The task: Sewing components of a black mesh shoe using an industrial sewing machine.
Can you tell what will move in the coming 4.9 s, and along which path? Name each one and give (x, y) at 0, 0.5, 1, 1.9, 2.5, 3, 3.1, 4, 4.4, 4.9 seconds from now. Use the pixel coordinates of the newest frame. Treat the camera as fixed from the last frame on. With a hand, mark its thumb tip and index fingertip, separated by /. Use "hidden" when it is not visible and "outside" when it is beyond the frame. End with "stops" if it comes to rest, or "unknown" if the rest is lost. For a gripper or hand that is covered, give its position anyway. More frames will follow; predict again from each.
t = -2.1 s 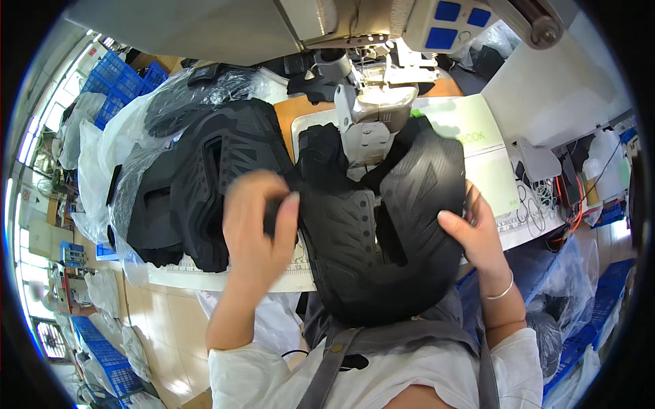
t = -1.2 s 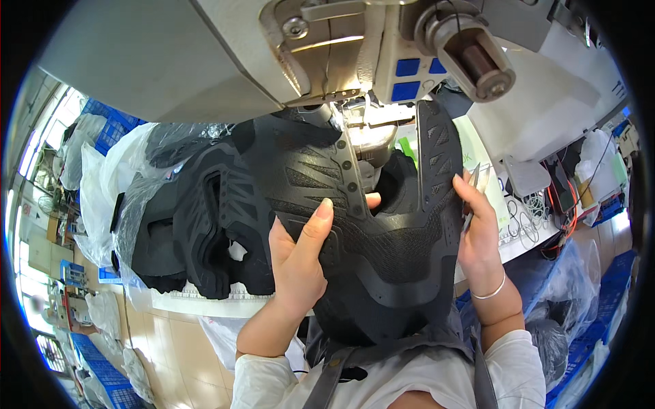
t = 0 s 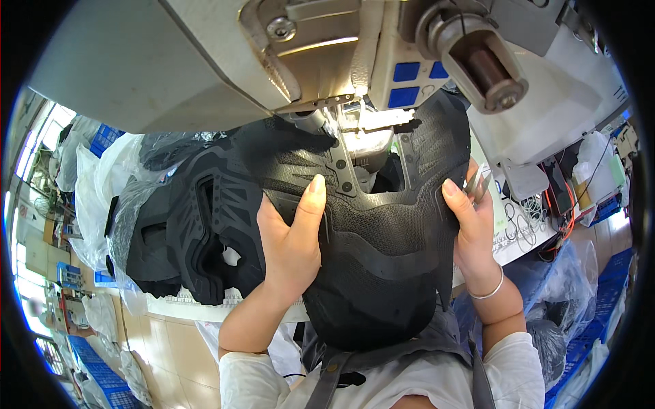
black mesh shoe upper: (363, 207) (372, 175) (370, 166) (366, 173) (349, 187) (358, 182) (358, 181) (361, 186) (347, 194) (340, 192)
metal thread snips: (476, 186) (470, 146) (466, 127) (474, 187) (471, 160) (467, 139) (466, 137) (461, 171) (457, 176) (454, 181)
left hand: (314, 180)/(319, 175) (305, 142)/(312, 133) (302, 120)/(311, 111) (262, 206)/(293, 189) (351, 189)/(359, 195) (339, 185)/(343, 184) (341, 187)/(345, 186) (340, 184)/(366, 194) (354, 224)/(367, 219) (307, 201)/(318, 195)
right hand: (451, 183)/(445, 152) (443, 143)/(436, 112) (439, 124)/(431, 105) (440, 182)/(441, 212) (449, 144)/(443, 133) (435, 145)/(424, 132) (435, 147)/(423, 134) (427, 177)/(416, 158) (444, 202)/(430, 176) (429, 182)/(424, 174)

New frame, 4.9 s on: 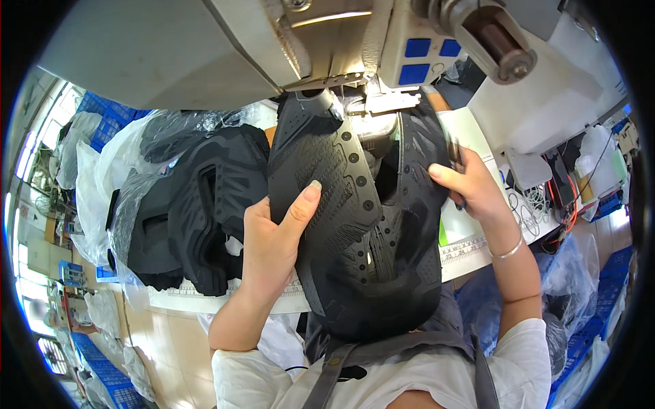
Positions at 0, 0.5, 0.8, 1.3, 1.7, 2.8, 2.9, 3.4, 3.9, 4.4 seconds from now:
black mesh shoe upper: (343, 179) (335, 160) (328, 147) (313, 140) (299, 141) (224, 188) (223, 181) (224, 200) (232, 195) (218, 206)
black mesh shoe upper: (377, 278) (377, 278) (377, 278) (377, 278) (377, 278) (377, 278) (377, 278) (364, 258) (371, 257) (365, 257)
metal thread snips: (456, 169) (496, 153) (487, 126) (484, 122) (477, 119) (423, 187) (423, 188) (451, 181) (449, 197) (450, 193)
left hand: (311, 187)/(321, 182) (304, 158)/(311, 158) (299, 128)/(301, 131) (296, 115)/(302, 117) (290, 113)/(297, 113) (176, 191)/(178, 178) (175, 192)/(176, 178) (270, 207)/(274, 163) (252, 204)/(269, 177) (220, 225)/(239, 208)
right hand: (432, 169)/(427, 162) (466, 145)/(452, 132) (459, 119)/(442, 106) (456, 119)/(440, 105) (456, 115)/(439, 111) (409, 218)/(420, 162) (409, 220)/(421, 165) (422, 197)/(422, 176) (427, 208)/(419, 193) (427, 199)/(420, 191)

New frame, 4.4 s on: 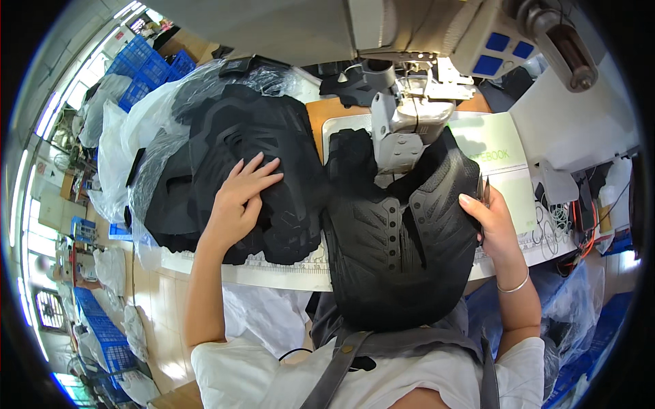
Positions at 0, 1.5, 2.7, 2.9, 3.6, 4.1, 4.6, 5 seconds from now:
black mesh shoe upper: (399, 241) (414, 199) (417, 169) (421, 153) (427, 136) (421, 142) (410, 153) (405, 152)
metal thread snips: (484, 194) (517, 188) (523, 169) (521, 152) (517, 119) (519, 160) (498, 212) (510, 175)
left hand: (251, 191)/(273, 176) (369, 145)/(367, 125) (377, 148)/(368, 125) (376, 127)/(369, 111) (366, 77)/(375, 72) (328, 173)/(372, 187) (421, 172)/(426, 178) (397, 159)/(398, 167)
right hand: (462, 196)/(456, 187) (491, 183)/(492, 155) (497, 157)/(489, 139) (494, 140)/(487, 127) (492, 107)/(482, 105) (493, 145)/(497, 178) (466, 209)/(450, 228) (479, 131)/(469, 127)

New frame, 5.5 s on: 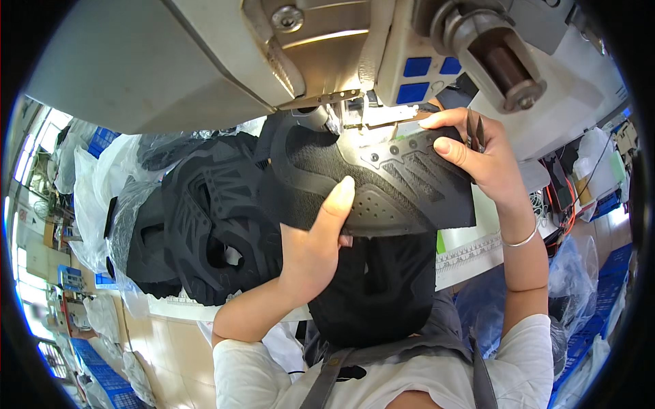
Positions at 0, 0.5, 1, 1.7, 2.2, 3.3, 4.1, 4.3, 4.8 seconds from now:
black mesh shoe upper: (363, 179) (365, 176) (370, 186) (343, 199) (336, 197) (330, 177) (298, 160) (282, 159) (219, 208)
metal thread snips: (475, 133) (474, 138) (472, 155) (475, 174) (477, 185) (493, 169) (481, 132) (476, 119) (466, 152)
left hand: (342, 190)/(347, 191) (327, 165)/(337, 180) (361, 189)/(384, 211) (339, 227)/(352, 215) (320, 213)/(323, 207) (306, 173)/(305, 170) (288, 129)/(293, 123) (274, 99)/(281, 94) (183, 206)/(175, 188)
right hand: (438, 147)/(429, 131) (438, 147)/(431, 133) (439, 165)/(430, 144) (454, 135)/(445, 118) (449, 192)/(451, 187) (464, 163)/(450, 142) (454, 122)/(439, 114) (447, 118)/(432, 111) (444, 144)/(428, 137)

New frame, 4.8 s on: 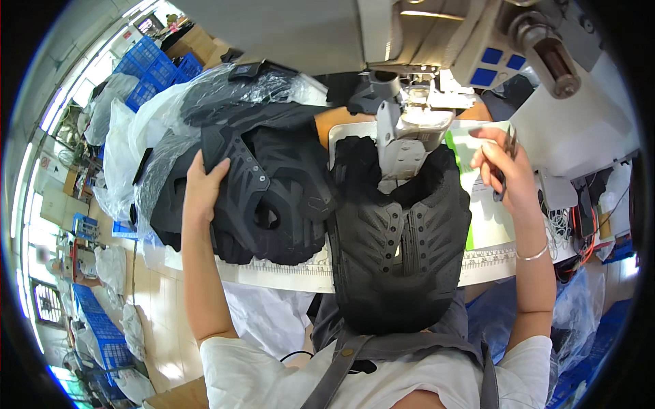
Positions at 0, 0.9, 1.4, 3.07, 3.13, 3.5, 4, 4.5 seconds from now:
metal thread snips: (507, 155) (470, 216) (469, 217) (470, 220) (468, 219) (467, 217) (465, 219) (466, 205)
left hand: (226, 160)/(220, 142) (236, 217)/(214, 148) (294, 192)/(322, 136) (293, 217)/(302, 209) (293, 230)/(307, 223) (257, 203)/(230, 136) (259, 150)/(228, 113) (252, 149)/(225, 112)
right hand: (488, 144)/(474, 136) (446, 234)/(472, 190) (446, 233)/(466, 199) (446, 231)/(465, 198) (446, 231)/(466, 197) (448, 231)/(467, 192) (445, 232)/(464, 193) (443, 226)/(465, 186)

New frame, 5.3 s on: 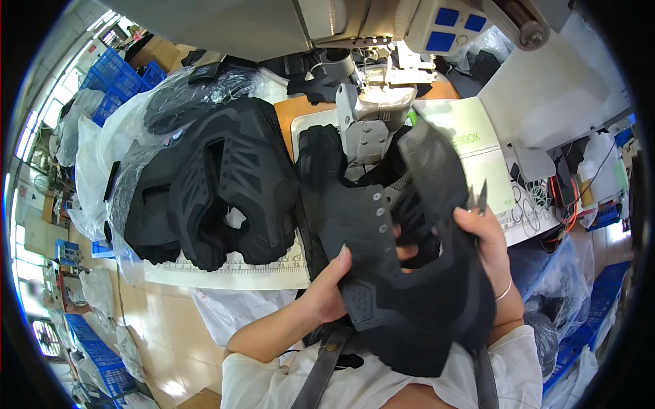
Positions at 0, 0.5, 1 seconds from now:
black mesh shoe upper: (399, 271) (377, 184) (378, 184)
metal thread snips: (477, 202) (498, 162) (492, 178)
left hand: (354, 237)/(393, 237) (347, 138)/(354, 126) (341, 138)/(344, 119)
right hand: (461, 213)/(447, 180) (472, 158)/(464, 133) (456, 176)/(459, 143)

